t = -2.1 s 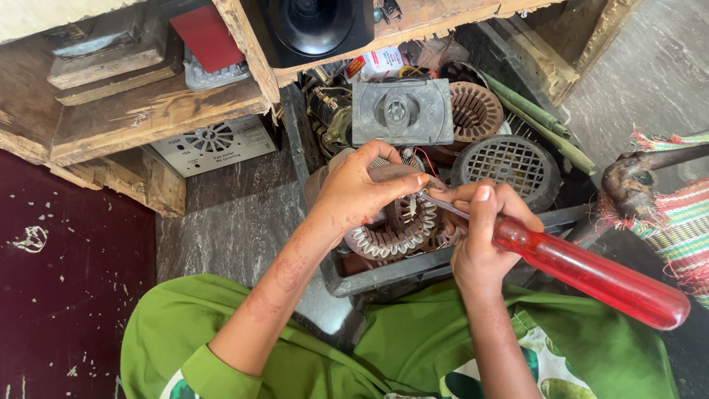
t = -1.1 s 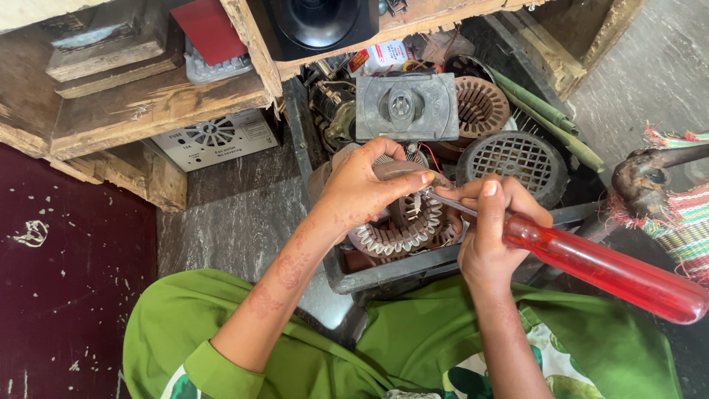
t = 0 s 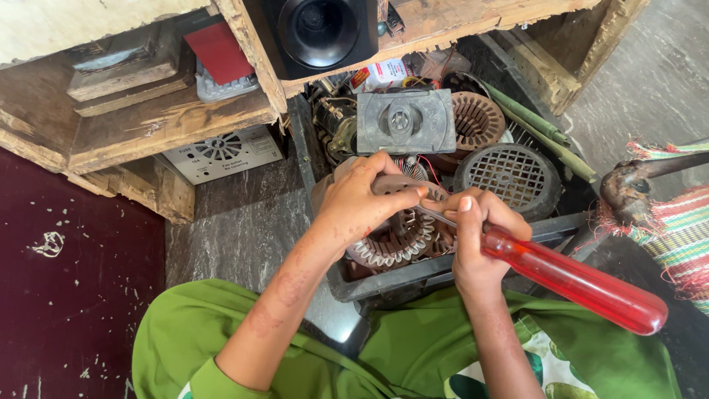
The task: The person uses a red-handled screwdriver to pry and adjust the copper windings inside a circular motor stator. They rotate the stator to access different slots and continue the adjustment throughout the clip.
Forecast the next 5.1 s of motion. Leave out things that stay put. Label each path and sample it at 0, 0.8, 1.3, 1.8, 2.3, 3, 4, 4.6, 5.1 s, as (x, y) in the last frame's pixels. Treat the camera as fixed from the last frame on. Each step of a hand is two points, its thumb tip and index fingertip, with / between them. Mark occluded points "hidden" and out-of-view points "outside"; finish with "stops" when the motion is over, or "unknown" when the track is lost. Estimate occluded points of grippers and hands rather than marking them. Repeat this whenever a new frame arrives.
red-handled screwdriver: (543, 265) (546, 264) (545, 262) (536, 257) (546, 247) (544, 267) (541, 278) (555, 252) (544, 252)
left hand: (425, 193)/(397, 187) (418, 197)/(402, 187) (419, 196)/(401, 186) (400, 169)/(397, 185) (414, 222)/(416, 167) (434, 205)/(412, 168) (418, 199)/(409, 183) (419, 213)/(408, 181) (417, 214)/(409, 182)
right hand: (466, 196)/(465, 229) (467, 196)/(467, 231) (467, 196)/(464, 228) (464, 199)/(462, 225) (485, 195)/(472, 217) (467, 197)/(478, 234) (454, 204)/(478, 238) (471, 196)/(483, 226) (462, 200)/(475, 225)

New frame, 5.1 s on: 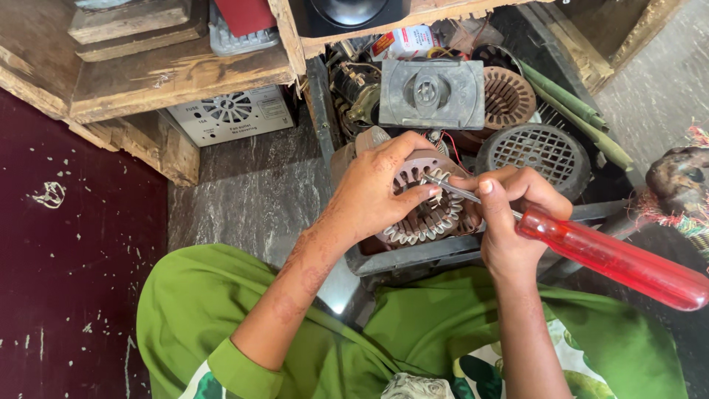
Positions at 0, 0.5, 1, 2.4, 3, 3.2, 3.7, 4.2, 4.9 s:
red-handled screwdriver: (571, 239) (570, 240) (583, 234) (568, 224) (581, 221) (589, 226) (581, 230) stops
right hand: (488, 180)/(498, 207) (486, 174)/(507, 208) (509, 171)/(515, 206) (498, 170)/(505, 198) (476, 172)/(492, 215) (485, 176)/(493, 212) (512, 188)/(506, 206) (510, 187)/(516, 202) (506, 186)/(508, 210)

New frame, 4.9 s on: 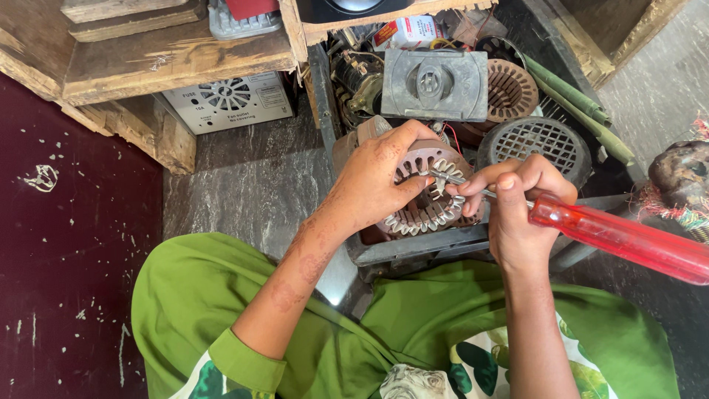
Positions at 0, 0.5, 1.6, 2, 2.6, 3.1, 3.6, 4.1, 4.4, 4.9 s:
red-handled screwdriver: (576, 222) (570, 225) (563, 229) (579, 226) (582, 227) (582, 226) (586, 227) (582, 223) (592, 229) (581, 234)
small white insulation paper piece: hidden hidden hidden hidden hidden hidden (330, 123) (318, 174) (311, 203) (300, 248)
left hand: (432, 180)/(435, 145) (438, 196)/(434, 148) (434, 191)/(431, 146) (435, 177)/(436, 145) (414, 167)/(429, 140) (425, 174)/(426, 140) (373, 151)/(336, 91) (282, 140)/(280, 116) (407, 165)/(404, 121) (429, 138)/(427, 135)
right hand: (508, 176)/(508, 201) (489, 169)/(509, 197) (471, 174)/(495, 211) (498, 168)/(517, 206) (497, 168)/(517, 205) (496, 168)/(516, 205) (494, 168)/(516, 202) (494, 168)/(514, 200) (505, 167)/(521, 200) (529, 165)/(498, 178)

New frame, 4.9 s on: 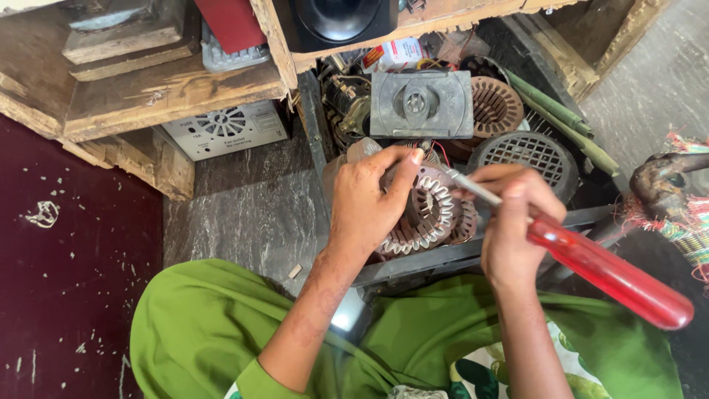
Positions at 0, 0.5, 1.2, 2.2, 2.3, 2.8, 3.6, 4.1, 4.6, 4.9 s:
red-handled screwdriver: (569, 248) (565, 245) (563, 248) (576, 250) (573, 248) (571, 242) (571, 226) (559, 271) (566, 268) (549, 263)
left hand: (417, 158)/(415, 154) (427, 190)/(423, 158) (423, 188)/(424, 155) (425, 184)/(424, 161) (427, 185)/(424, 161) (416, 181)/(422, 161) (429, 193)/(422, 159) (429, 191)/(424, 159) (427, 191)/(424, 157) (424, 187)/(420, 160)
right hand: (514, 182)/(486, 194) (493, 177)/(468, 188) (491, 179)/(467, 192) (513, 183)/(483, 197) (514, 181)/(486, 195) (500, 180)/(487, 213) (502, 166)/(468, 186) (532, 171)/(513, 176) (482, 176)/(532, 170) (492, 175)/(547, 158)

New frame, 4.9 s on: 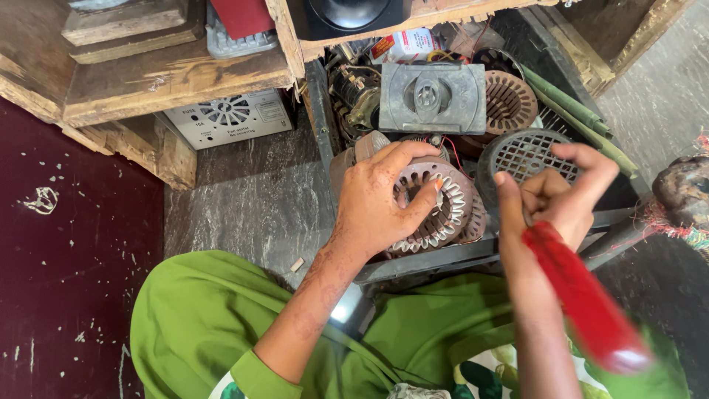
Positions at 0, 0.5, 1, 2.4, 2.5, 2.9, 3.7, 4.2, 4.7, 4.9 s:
red-handled screwdriver: (559, 266) (550, 217) (468, 211) (594, 213) (600, 204) (593, 197) (588, 192) (586, 192) (585, 174) (584, 170)
left hand: (433, 184)/(430, 156) (438, 182)/(434, 154) (435, 178)/(431, 152) (438, 189)/(433, 153) (436, 189)/(433, 154) (434, 189)/(433, 152) (419, 190)/(434, 156) (415, 172)/(435, 153) (418, 179)/(435, 152) (427, 196)/(435, 157)
right hand: (504, 174)/(563, 158) (516, 189)/(530, 159) (493, 185)/(505, 145) (537, 179)/(535, 172) (539, 182)/(528, 185) (527, 177)/(522, 179) (519, 177)/(519, 182) (508, 184)/(515, 192) (503, 175)/(518, 184) (501, 174)/(516, 183)

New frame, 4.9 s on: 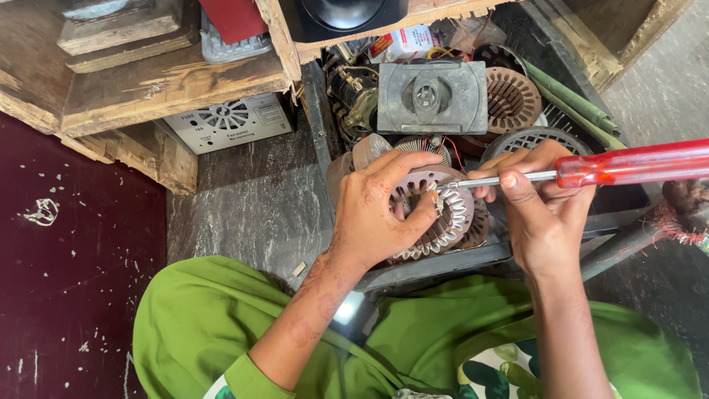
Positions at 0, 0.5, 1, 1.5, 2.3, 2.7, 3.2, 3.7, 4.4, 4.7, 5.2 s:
red-handled screwdriver: (589, 170) (590, 178) (591, 178) (591, 176) (594, 185) (589, 180) (585, 174) (598, 201) (587, 185) (585, 192) (584, 207)
left hand: (428, 198)/(434, 159) (432, 196)/(436, 157) (429, 194)/(427, 156) (425, 196)/(425, 154) (428, 196)/(431, 155) (430, 196)/(432, 159) (427, 199)/(428, 158) (424, 197)/(428, 157) (420, 191)/(432, 160) (429, 192)/(432, 160) (446, 169)/(434, 162)

